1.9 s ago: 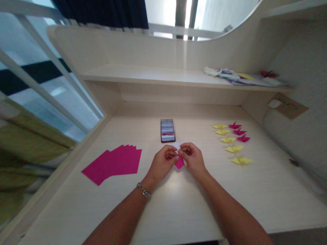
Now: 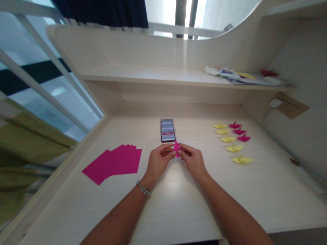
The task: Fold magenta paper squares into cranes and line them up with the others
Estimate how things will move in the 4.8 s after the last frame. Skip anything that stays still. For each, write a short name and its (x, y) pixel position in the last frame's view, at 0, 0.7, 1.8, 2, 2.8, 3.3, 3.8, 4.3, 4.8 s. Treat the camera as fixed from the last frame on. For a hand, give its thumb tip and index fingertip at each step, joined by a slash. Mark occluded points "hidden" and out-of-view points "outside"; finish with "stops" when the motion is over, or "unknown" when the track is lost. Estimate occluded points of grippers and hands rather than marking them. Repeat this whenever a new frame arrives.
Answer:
left hand: (177, 152)/(174, 145) (176, 152)/(175, 145) (178, 156)/(177, 152) (177, 156)/(177, 152) (177, 155)/(174, 150) (175, 151)/(172, 145) (175, 152)/(174, 148) (175, 154)/(175, 151) (175, 154)/(173, 151)
right hand: (179, 152)/(177, 144) (179, 151)/(177, 144) (177, 155)/(178, 153) (179, 156)/(178, 154) (177, 155)/(183, 151) (180, 151)/(179, 150) (179, 152)/(176, 149) (180, 151)/(179, 150) (178, 155)/(180, 153)

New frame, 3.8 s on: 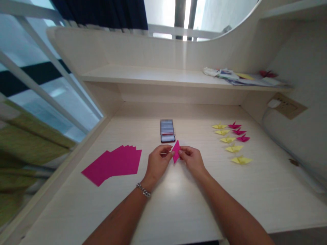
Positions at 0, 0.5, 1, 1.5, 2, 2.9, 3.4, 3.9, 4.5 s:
folded magenta origami paper: (176, 151) (177, 152) (177, 154) (177, 155) (172, 150) (177, 151) (177, 155) (177, 154) (177, 161)
left hand: (175, 153)/(173, 148) (175, 154)/(175, 152) (175, 154)/(173, 152) (178, 155)/(172, 150) (174, 151)/(174, 153) (169, 146)/(170, 148) (178, 154)/(176, 150) (178, 154)/(176, 149) (179, 160)/(177, 158)
right hand: (178, 152)/(176, 149) (179, 152)/(179, 150) (178, 155)/(180, 153) (178, 154)/(183, 151) (173, 158)/(176, 153) (182, 153)/(181, 153) (180, 155)/(179, 150) (180, 155)/(179, 150) (179, 160)/(178, 159)

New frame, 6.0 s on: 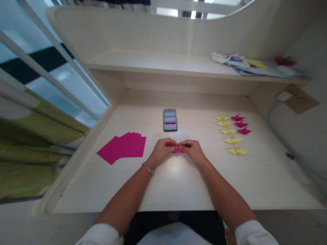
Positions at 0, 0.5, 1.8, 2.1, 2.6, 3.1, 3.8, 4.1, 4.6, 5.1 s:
folded magenta origami paper: (178, 149) (177, 149) (178, 148) (177, 150) (177, 148) (177, 147) (178, 142) (175, 143) (176, 147) (177, 148)
left hand: (178, 148)/(178, 147) (176, 148)/(177, 146) (177, 146)/(177, 145) (178, 147)/(176, 144) (177, 147)/(174, 142) (175, 146)/(176, 141) (175, 143)/(176, 137) (176, 141)/(176, 140) (176, 146)/(177, 145) (175, 146)/(177, 145)
right hand: (179, 149)/(178, 146) (179, 148)/(178, 145) (180, 146)/(182, 142) (179, 147)/(180, 143) (178, 145)/(179, 140) (182, 143)/(180, 139) (179, 142)/(178, 141) (177, 142)/(176, 142) (178, 146)/(177, 144) (179, 146)/(178, 144)

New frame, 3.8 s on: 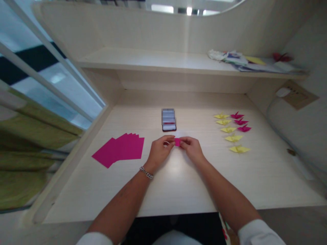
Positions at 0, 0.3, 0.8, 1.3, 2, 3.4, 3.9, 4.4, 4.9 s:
left hand: (175, 143)/(175, 137) (175, 141)/(176, 140) (176, 147)/(176, 145) (175, 146)/(177, 145) (177, 147)/(177, 144) (174, 145)/(173, 139) (178, 145)/(176, 141) (176, 142)/(173, 142) (176, 144)/(176, 140)
right hand: (179, 142)/(178, 141) (177, 142)/(176, 141) (178, 146)/(177, 144) (179, 146)/(177, 144) (179, 145)/(178, 144) (177, 145)/(177, 148) (179, 140)/(178, 141) (178, 143)/(178, 143) (178, 143)/(176, 140)

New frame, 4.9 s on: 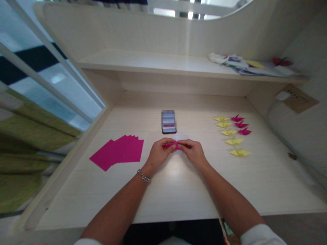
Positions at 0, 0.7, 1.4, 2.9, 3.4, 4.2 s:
left hand: (177, 147)/(176, 143) (178, 148)/(176, 145) (177, 149)/(176, 148) (175, 148)/(171, 143) (172, 142)/(172, 137) (176, 148)/(177, 146)
right hand: (179, 146)/(176, 143) (179, 147)/(177, 145) (178, 150)/(177, 147) (178, 148)/(178, 153) (178, 145)/(175, 141) (178, 149)/(176, 147)

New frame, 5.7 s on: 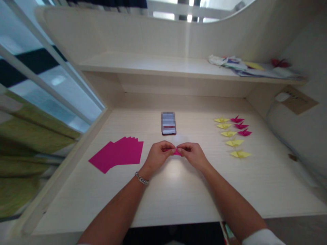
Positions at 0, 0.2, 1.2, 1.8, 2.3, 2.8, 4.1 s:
folded magenta origami paper: (177, 152) (176, 152) (175, 152) (174, 144) (176, 144) stops
left hand: (176, 151)/(175, 150) (176, 150)/(175, 149) (173, 146)/(172, 139) (176, 147)/(176, 145) (176, 148)/(178, 145) (175, 146)/(174, 145) (176, 148)/(180, 146)
right hand: (178, 150)/(176, 150) (179, 150)/(177, 151) (178, 150)/(178, 153) (180, 146)/(178, 144) (178, 148)/(177, 147) (179, 146)/(177, 146) (179, 146)/(177, 142)

